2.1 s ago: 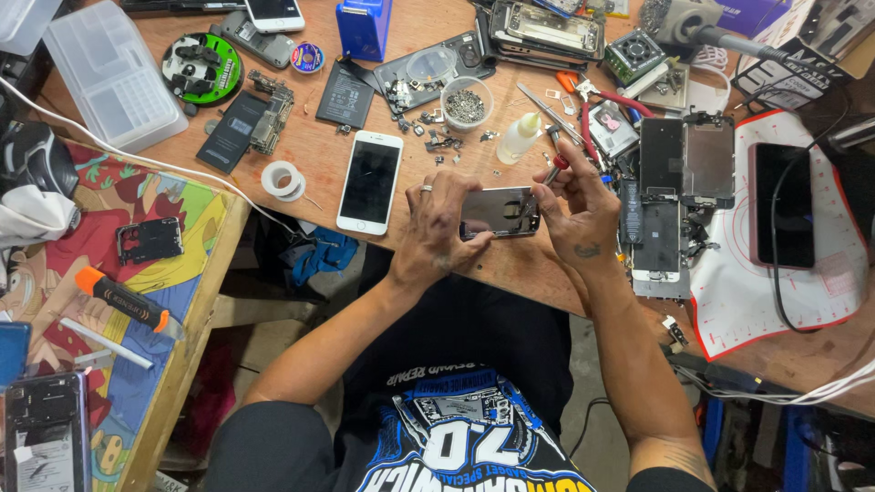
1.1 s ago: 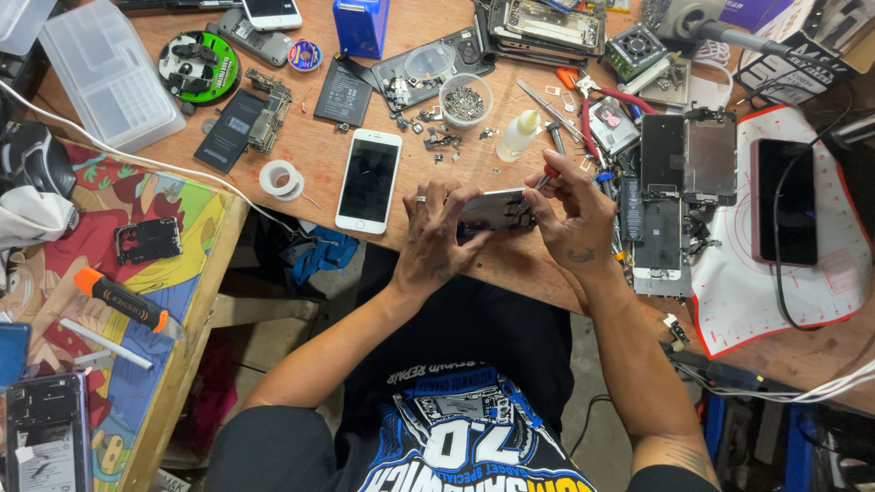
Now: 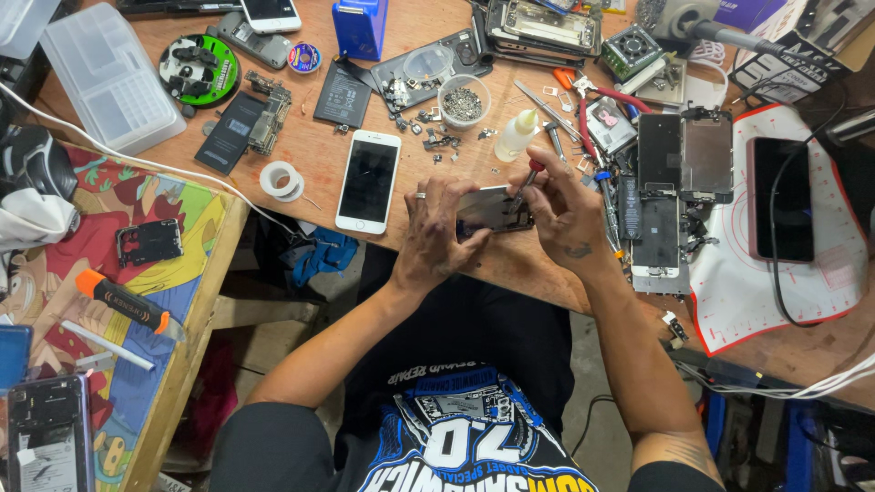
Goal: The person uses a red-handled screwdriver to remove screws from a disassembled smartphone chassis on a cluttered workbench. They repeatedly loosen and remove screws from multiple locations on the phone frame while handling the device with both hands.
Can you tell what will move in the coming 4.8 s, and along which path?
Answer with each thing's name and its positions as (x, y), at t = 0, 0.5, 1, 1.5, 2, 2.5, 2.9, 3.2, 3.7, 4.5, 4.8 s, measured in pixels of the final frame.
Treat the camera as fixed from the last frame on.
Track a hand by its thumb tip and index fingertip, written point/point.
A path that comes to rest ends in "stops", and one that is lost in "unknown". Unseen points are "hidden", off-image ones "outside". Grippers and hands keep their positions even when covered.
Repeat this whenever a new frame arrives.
right hand: (525, 190)/(530, 151) (517, 192)/(537, 150) (518, 191)/(537, 149) (518, 190)/(538, 149) (517, 188)/(538, 145) (508, 189)/(534, 142) (509, 190)/(517, 144) (514, 189)/(523, 143) (510, 193)/(524, 147) (514, 189)/(532, 140) (520, 185)/(544, 137)

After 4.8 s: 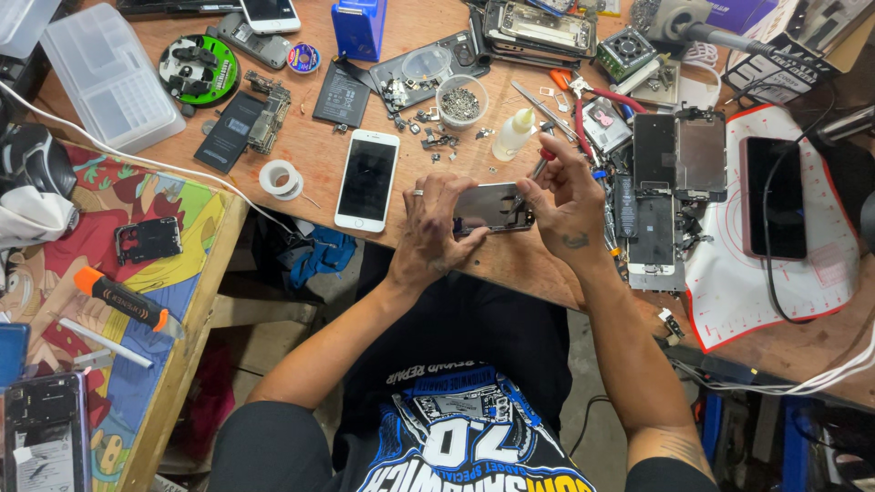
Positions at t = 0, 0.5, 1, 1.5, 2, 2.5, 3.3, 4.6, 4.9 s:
red-handled screwdriver: (539, 168) (554, 169) (573, 163) (570, 163) (559, 156) (550, 176) (531, 186) stops
left hand: (487, 236)/(473, 182) (491, 224)/(482, 193) (481, 176)/(487, 176) (463, 103)/(475, 87) (516, 244)/(506, 227) (509, 244)/(498, 235) (508, 241)/(496, 234) stops
right hand: (520, 185)/(543, 138) (543, 170)/(583, 126) (559, 167)/(603, 130) (556, 167)/(597, 129) (551, 175)/(561, 134) (525, 197)/(528, 183) (524, 221)/(528, 201) (523, 217)/(528, 204) (516, 219)/(523, 200)

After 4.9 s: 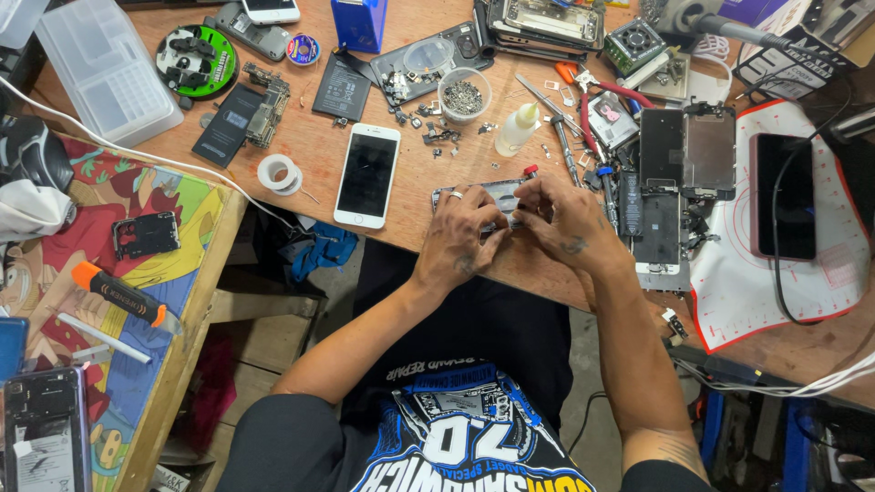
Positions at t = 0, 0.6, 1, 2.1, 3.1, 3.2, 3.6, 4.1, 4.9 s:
red-handled screwdriver: (532, 180) (554, 211) stops
small black phone component: hidden hidden hidden hidden hidden (530, 205) (526, 196) (522, 194) (626, 190)
left hand: (503, 236)/(500, 227) (505, 238)/(501, 227) (507, 236)/(499, 227) (505, 237)/(495, 229) (505, 234)/(494, 226) (506, 233)/(498, 216) (500, 223)/(499, 197) (496, 214)/(501, 209) (500, 243)/(481, 181)
right hand: (517, 216)/(525, 196) (518, 213)/(521, 193) (525, 217)/(530, 196) (523, 226)/(524, 199) (535, 219)/(528, 197) (534, 215)/(529, 196) (526, 205)/(532, 187) (530, 200)/(534, 181) (641, 189)/(638, 182)

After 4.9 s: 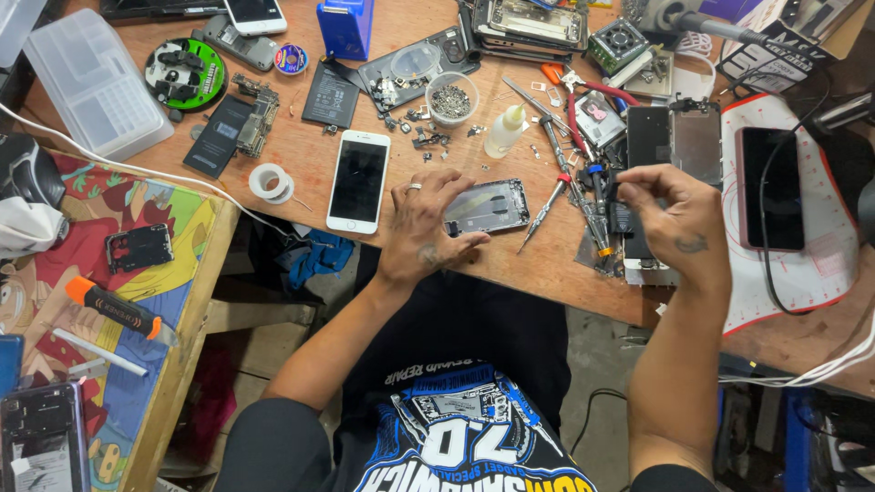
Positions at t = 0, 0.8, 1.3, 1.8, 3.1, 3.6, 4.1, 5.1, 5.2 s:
red-handled screwdriver: (545, 209) (545, 209) (545, 209) (551, 203) (543, 198) (531, 210) (523, 215) stops
left hand: (490, 244)/(469, 182) (488, 237)/(479, 184) (466, 205)/(472, 174) (456, 203)/(454, 163) (497, 264)/(496, 241) (497, 262)/(505, 225) (498, 260)/(495, 232) (500, 271)/(490, 225) (500, 271)/(490, 224)
right hand: (627, 186)/(624, 179) (534, 203)/(539, 179) (517, 191)/(520, 172) (524, 230)/(540, 227) (525, 213)/(575, 162) (518, 223)/(553, 180) (509, 225)/(539, 190) (516, 224)/(531, 195) (522, 221)/(534, 190)

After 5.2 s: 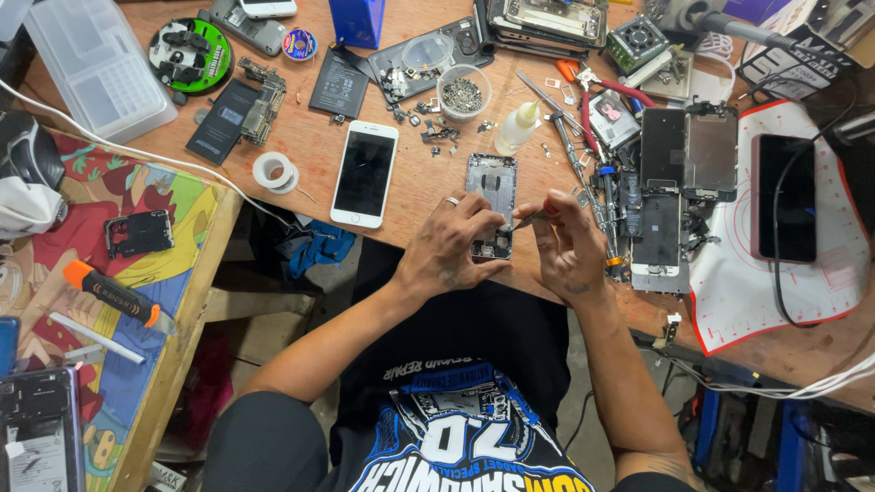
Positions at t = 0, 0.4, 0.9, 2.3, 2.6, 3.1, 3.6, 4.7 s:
red-handled screwdriver: (535, 216) (537, 216) (534, 217) (543, 212) (542, 212) (543, 213) (556, 212) (571, 206)
left hand: (505, 269)/(497, 221) (504, 269)/(503, 219) (504, 265)/(503, 226) (507, 264)/(501, 228) (507, 266)/(501, 229) (508, 265)/(501, 228) (512, 264)/(501, 227) (458, 100)/(453, 100)
right hand: (530, 220)/(545, 189) (533, 224)/(551, 191) (524, 233)/(548, 198) (532, 222)/(571, 187) (531, 224)/(568, 188) (531, 224)/(568, 189) (539, 221)/(586, 188) (555, 213)/(609, 183)

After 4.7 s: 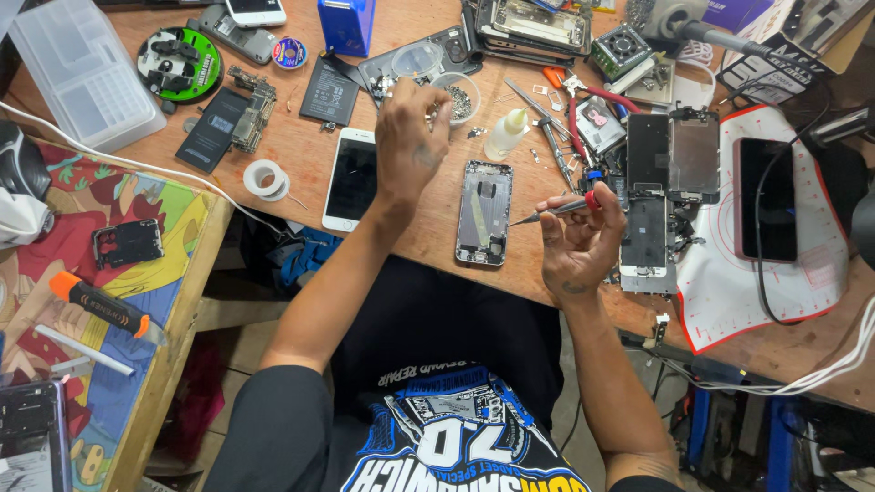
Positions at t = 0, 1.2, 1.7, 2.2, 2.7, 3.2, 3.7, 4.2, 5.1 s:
red-handled screwdriver: (561, 209) (527, 218) (520, 222) (513, 226) (518, 227) (513, 227) (518, 227) (520, 221) (527, 220)
left hand: (449, 105)/(444, 106) (495, 270)/(486, 227) (494, 270)/(486, 230) (496, 269)/(485, 230) (496, 269)/(485, 233) (497, 269)/(486, 234) (498, 270)/(486, 235) (496, 270)/(486, 227) (498, 271)/(487, 228)
right hand: (545, 216)/(597, 186) (515, 230)/(547, 195) (506, 232)/(536, 200) (499, 236)/(512, 211) (503, 235)/(517, 210) (504, 237)/(518, 207) (501, 237)/(525, 207) (514, 230)/(539, 195) (516, 230)/(549, 195)

